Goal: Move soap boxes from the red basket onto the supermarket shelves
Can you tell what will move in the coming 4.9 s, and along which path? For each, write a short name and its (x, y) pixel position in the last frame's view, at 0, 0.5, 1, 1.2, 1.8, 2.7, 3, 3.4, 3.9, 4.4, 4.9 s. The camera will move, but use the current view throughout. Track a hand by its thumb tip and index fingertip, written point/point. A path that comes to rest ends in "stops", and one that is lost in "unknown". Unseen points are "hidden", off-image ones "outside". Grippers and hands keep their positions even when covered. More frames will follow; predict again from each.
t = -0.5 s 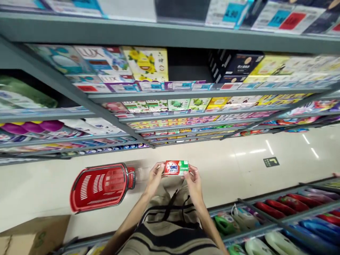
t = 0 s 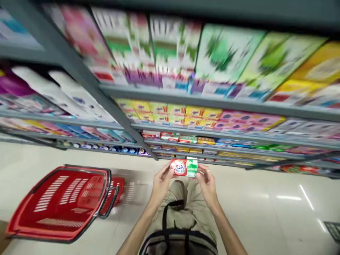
red and green OMO soap box: (184, 168) (181, 175) (184, 167) (189, 155) (190, 142) stops
left hand: (173, 169)/(173, 161) (172, 178)/(172, 168) (174, 171)/(175, 163) (180, 162)/(179, 154) (183, 151)/(183, 141) (184, 152)/(182, 142) (185, 152)/(182, 141) (181, 151)/(180, 144) (181, 144)/(181, 143) (172, 144)/(173, 140) (178, 150)/(179, 147)
right hand: (197, 174)/(197, 165) (190, 178)/(191, 172) (190, 174)/(194, 167) (195, 162)/(198, 157) (197, 145)/(198, 141) (195, 146)/(198, 141) (194, 146)/(198, 141) (193, 146)/(198, 141) (194, 145)/(197, 141) (193, 147)/(197, 141) (192, 152)/(192, 148)

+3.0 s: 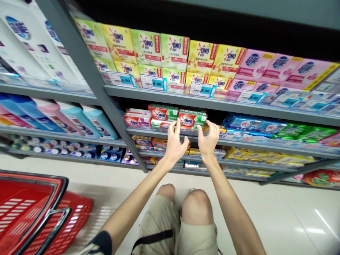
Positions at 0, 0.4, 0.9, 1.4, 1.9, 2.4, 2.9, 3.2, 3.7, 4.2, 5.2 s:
red and green OMO soap box: (192, 122) (192, 122) (192, 121) (192, 121) (191, 122) (191, 122) (192, 122) (191, 122) (191, 121) (191, 121) (181, 117)
left hand: (186, 136)/(182, 117) (180, 132)/(179, 122) (180, 124)/(180, 124) (167, 116)/(169, 112) (176, 130)/(177, 127) (175, 130)/(177, 131) (182, 122)/(183, 112) (183, 120)/(184, 111) (184, 120)/(187, 111) (184, 121)/(186, 109) (156, 111)/(158, 109)
right hand: (200, 125)/(204, 120) (198, 126)/(204, 120) (200, 124)/(203, 121) (200, 124)/(205, 114) (198, 133)/(197, 129) (202, 134)/(200, 133) (201, 123)/(207, 113) (200, 122)/(205, 112) (199, 120)/(203, 113) (199, 121)/(206, 111) (172, 113)/(169, 110)

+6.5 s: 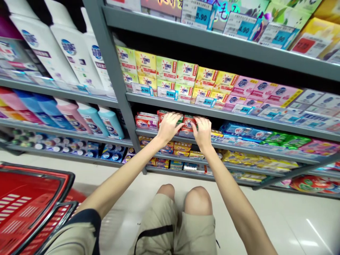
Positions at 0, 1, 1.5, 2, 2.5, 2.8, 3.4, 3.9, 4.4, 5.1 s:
left hand: (184, 123)/(183, 116) (142, 132)/(142, 126) unknown
right hand: (192, 123)/(193, 118) (204, 175)/(200, 170) (201, 179)/(197, 176) (216, 181)/(211, 179) (214, 171)/(210, 167) (204, 171)/(200, 168) (200, 164)/(197, 163) (204, 168)/(200, 167) (195, 163)/(192, 160) (189, 148)/(189, 146)

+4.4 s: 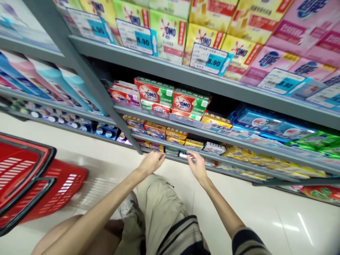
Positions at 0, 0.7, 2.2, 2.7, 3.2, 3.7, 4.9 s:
left hand: (164, 156)/(165, 158) (167, 138)/(170, 133) (152, 128)/(150, 125) (146, 128)/(146, 126) (146, 128)/(146, 128) (146, 130)/(147, 127) (156, 150)/(152, 152)
right hand: (188, 156)/(186, 152) (184, 136)/(186, 133) (181, 155)/(180, 148) (160, 132)/(160, 128) (162, 131)/(161, 127) (162, 130)/(162, 129) (206, 152)/(206, 145)

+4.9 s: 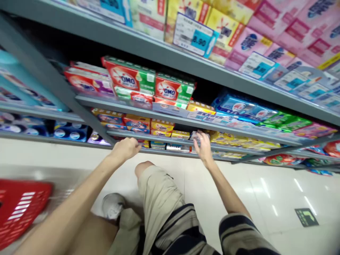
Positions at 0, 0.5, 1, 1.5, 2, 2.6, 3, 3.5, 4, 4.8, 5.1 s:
left hand: (140, 145)/(136, 147) (145, 147)/(141, 148) (143, 148)/(137, 155) (152, 157)/(144, 162) (131, 151)/(124, 161) (78, 111)/(83, 107) (83, 98)/(64, 74) (57, 92)/(50, 84) (83, 102)/(78, 96) outside/(4, 172) unknown
right hand: (193, 140)/(192, 133) (200, 139)/(197, 133) (200, 147)/(199, 143) (242, 152)/(240, 145) (180, 108)/(169, 99) (59, 63)/(62, 64) (43, 54)/(50, 51) (54, 47)/(30, 7) (166, 177)/(164, 166) (140, 241)/(136, 210) outside

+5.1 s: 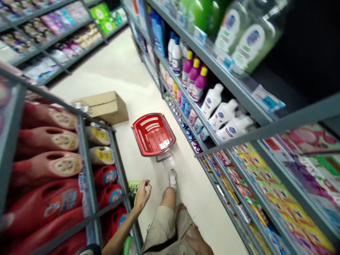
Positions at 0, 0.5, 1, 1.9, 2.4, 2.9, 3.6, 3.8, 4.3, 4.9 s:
white soap box with dark blue logo: (162, 146) (162, 146) (161, 144) (156, 138) (147, 129) hidden hidden hidden hidden hidden
left hand: (150, 184)/(151, 183) (145, 152)/(147, 151) (162, 144)/(161, 143) (155, 135)/(155, 138) (129, 113)/(144, 122) unknown
right hand: (187, 234)/(187, 224) (168, 150)/(167, 151) (162, 141)/(162, 139) (158, 136)/(159, 136) (152, 130)/(162, 128) unknown

